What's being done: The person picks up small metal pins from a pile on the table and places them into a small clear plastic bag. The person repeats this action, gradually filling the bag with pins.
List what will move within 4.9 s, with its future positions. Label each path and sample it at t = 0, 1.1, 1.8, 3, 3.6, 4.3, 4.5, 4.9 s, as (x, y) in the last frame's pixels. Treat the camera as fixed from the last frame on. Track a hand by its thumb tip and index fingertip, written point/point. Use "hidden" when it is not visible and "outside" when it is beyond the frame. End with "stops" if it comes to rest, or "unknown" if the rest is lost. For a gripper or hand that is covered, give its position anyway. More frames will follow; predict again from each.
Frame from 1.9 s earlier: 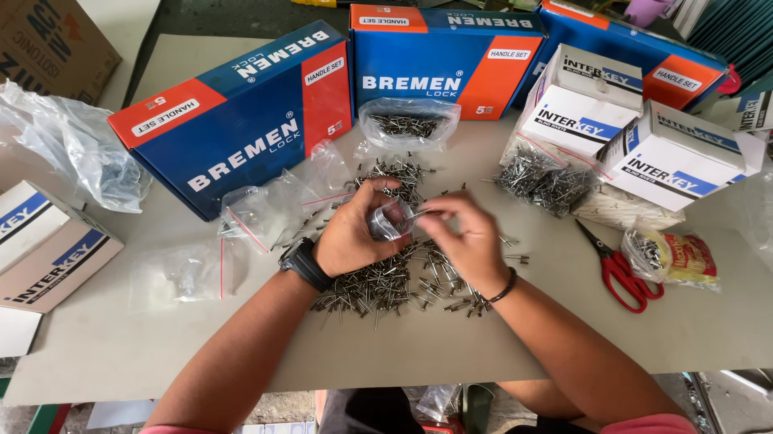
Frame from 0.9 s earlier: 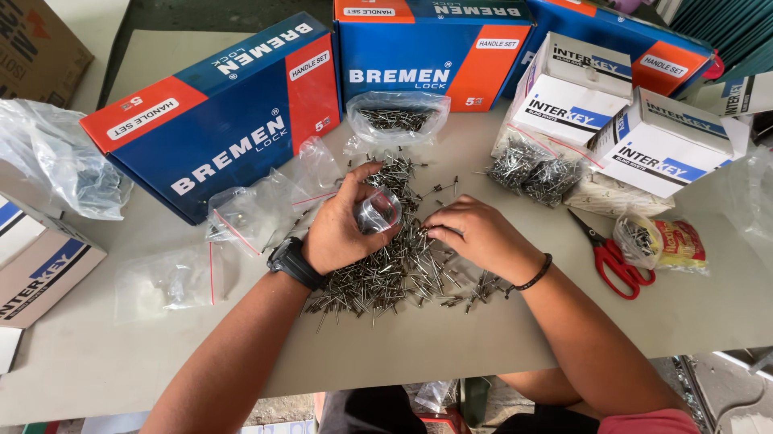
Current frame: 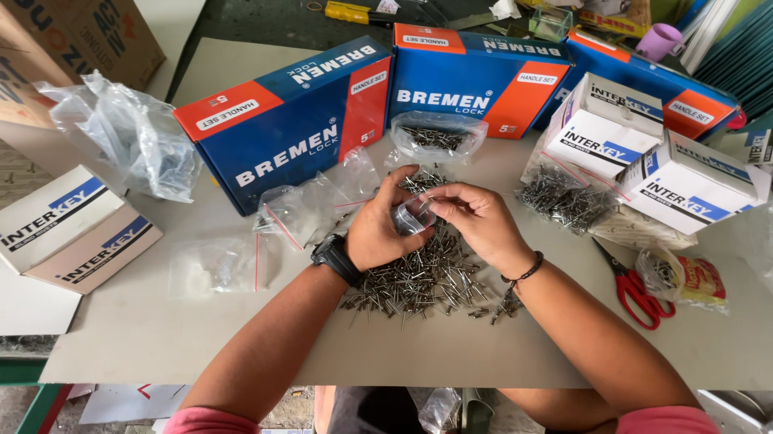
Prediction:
small clear zip bag of pins: (412, 217) (410, 211) (410, 212) (414, 216) (419, 221) (404, 201) (405, 201) (412, 209)
left hand: (431, 237)/(416, 168) (429, 228)/(410, 160) (429, 230)/(410, 158) (431, 236)/(417, 165) (433, 240)/(423, 166) (430, 218)/(399, 149) (429, 219)/(398, 151) (432, 229)/(407, 156)
right hand: (430, 205)/(425, 194) (447, 237)/(443, 235) (459, 233)/(453, 226) (444, 249)/(442, 247) (476, 208)/(477, 200) (471, 277)/(479, 219) (444, 254)/(441, 232) (456, 245)/(452, 239)

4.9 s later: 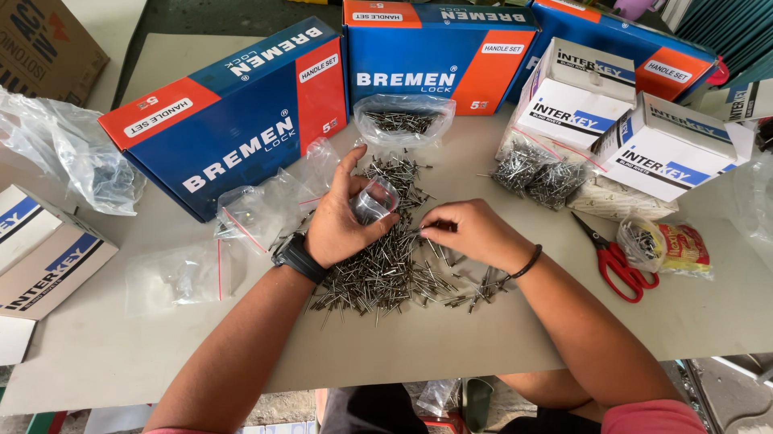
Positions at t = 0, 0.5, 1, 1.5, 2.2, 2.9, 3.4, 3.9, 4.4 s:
small metal pin: (425, 236) (415, 195) hidden hidden hidden hidden hidden hidden hidden
small metal pin: hidden hidden hidden hidden (473, 337) (473, 337) (468, 308) hidden hidden
right hand: (427, 235)/(422, 229) (421, 185)/(422, 176) (475, 236)/(476, 195) (469, 306)/(469, 248) (418, 226)/(417, 216) (388, 199)/(376, 179) (478, 332)/(479, 305) (437, 250)/(445, 217) (441, 276)/(441, 227)

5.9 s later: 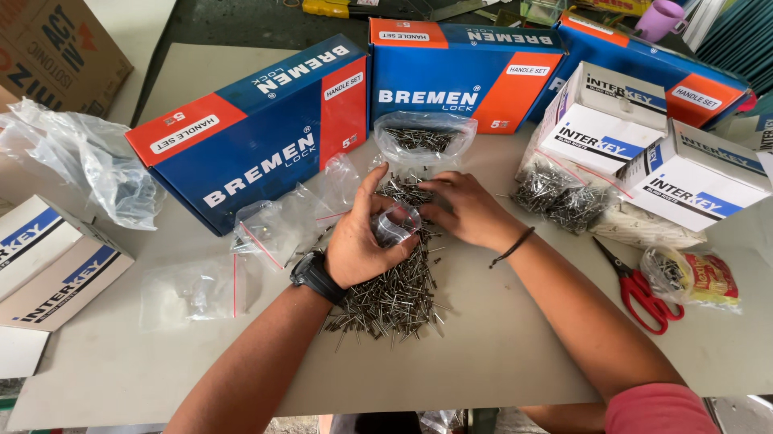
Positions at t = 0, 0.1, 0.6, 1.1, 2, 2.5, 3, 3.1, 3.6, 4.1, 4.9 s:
left hand: (416, 243)/(385, 164) (415, 243)/(383, 164) (418, 248)/(391, 165) (417, 247)/(388, 166) (418, 253)/(393, 170) (410, 235)/(370, 157) (412, 241)/(375, 154) (411, 244)/(381, 159) (413, 246)/(386, 161) (412, 247)/(386, 163) (411, 239)/(368, 152)
right hand: (418, 209)/(420, 183) (410, 229)/(411, 194) (446, 213)/(440, 207) (434, 206)/(426, 197) (453, 209)/(445, 199) (409, 245)/(409, 202) (404, 258)/(408, 225) (411, 257)/(410, 237) (447, 217)/(439, 203) (428, 213)/(413, 189) (439, 222)/(432, 213)

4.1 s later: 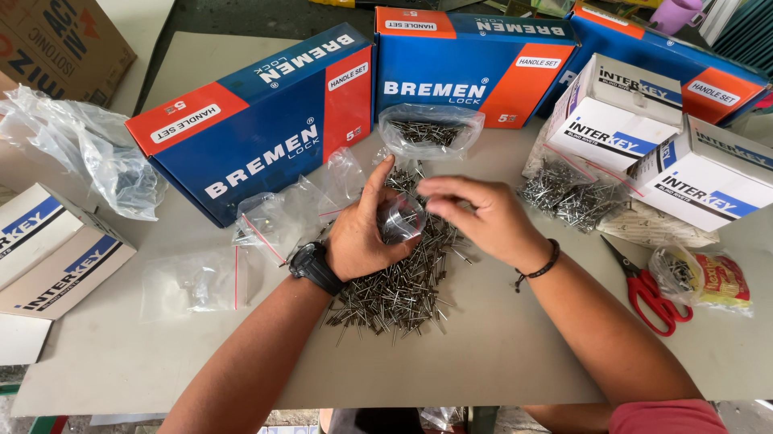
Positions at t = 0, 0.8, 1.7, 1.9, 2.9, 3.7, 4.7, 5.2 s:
small clear zip bag of pins: (401, 222) (390, 212) (385, 211) (404, 216) (391, 212) (399, 217) (394, 209) (396, 211)
left hand: (416, 243)/(390, 156) (415, 234)/(372, 145) (411, 228)/(358, 145) (416, 240)/(383, 153) (412, 229)/(371, 145) (415, 237)/(383, 154) (416, 239)/(370, 145) (418, 241)/(371, 147)
right hand: (432, 208)/(418, 183) (443, 218)/(436, 209) (413, 248)/(410, 240) (431, 234)/(427, 232) (415, 249)/(409, 235) (420, 214)/(406, 196) (425, 242)/(426, 237) (416, 202)/(409, 187)

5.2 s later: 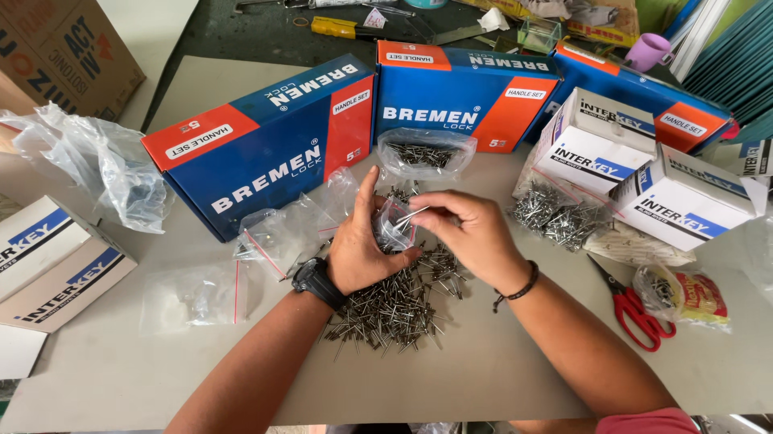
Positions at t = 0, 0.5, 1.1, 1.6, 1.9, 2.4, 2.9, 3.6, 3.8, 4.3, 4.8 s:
small clear zip bag of pins: (395, 227) (390, 220) (417, 233) (416, 243) (416, 247) (416, 251) (422, 258) (424, 258) (424, 258) (418, 250) (420, 253)
left hand: (416, 256)/(372, 166) (416, 240)/(354, 168) (416, 232)/(407, 220) (414, 229)/(415, 223) (422, 241)/(420, 223) (422, 236)/(423, 236) (426, 244)/(427, 240) (426, 243)/(427, 244) (425, 245)/(427, 245) (416, 237)/(416, 236) (419, 238)/(417, 241)
right hand: (415, 217)/(409, 204) (393, 244)/(401, 228) (446, 217)/(438, 214) (435, 222)/(428, 215) (436, 226)/(427, 220) (433, 235)/(430, 225) (435, 238)/(432, 233) (437, 236)/(433, 239) (437, 240)/(434, 240) (439, 238)/(434, 229) (435, 238)/(430, 234)

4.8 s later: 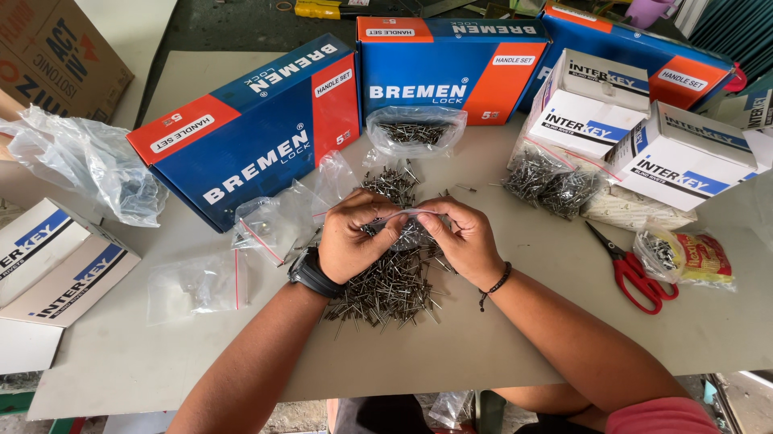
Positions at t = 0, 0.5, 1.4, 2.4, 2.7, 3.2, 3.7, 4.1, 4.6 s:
small clear zip bag of pins: (408, 231) (409, 237) (408, 233) (407, 232) (407, 229) (429, 225) (604, 173) (635, 184) (584, 209)
left hand: (405, 217)/(403, 220) (411, 223)/(409, 221) (404, 218)/(401, 218) (402, 216)/(400, 219) (399, 212)/(397, 217) (405, 211)/(407, 215) (484, 178)/(489, 175) (503, 184)/(498, 188) (462, 195)/(470, 183)
right hand: (423, 216)/(418, 212) (418, 220)/(415, 222) (426, 215)/(419, 213) (421, 216)/(418, 212) (422, 213)/(418, 208) (454, 208)/(446, 202) (661, 154)/(648, 148) (689, 168)/(678, 166) (635, 200)/(638, 188)

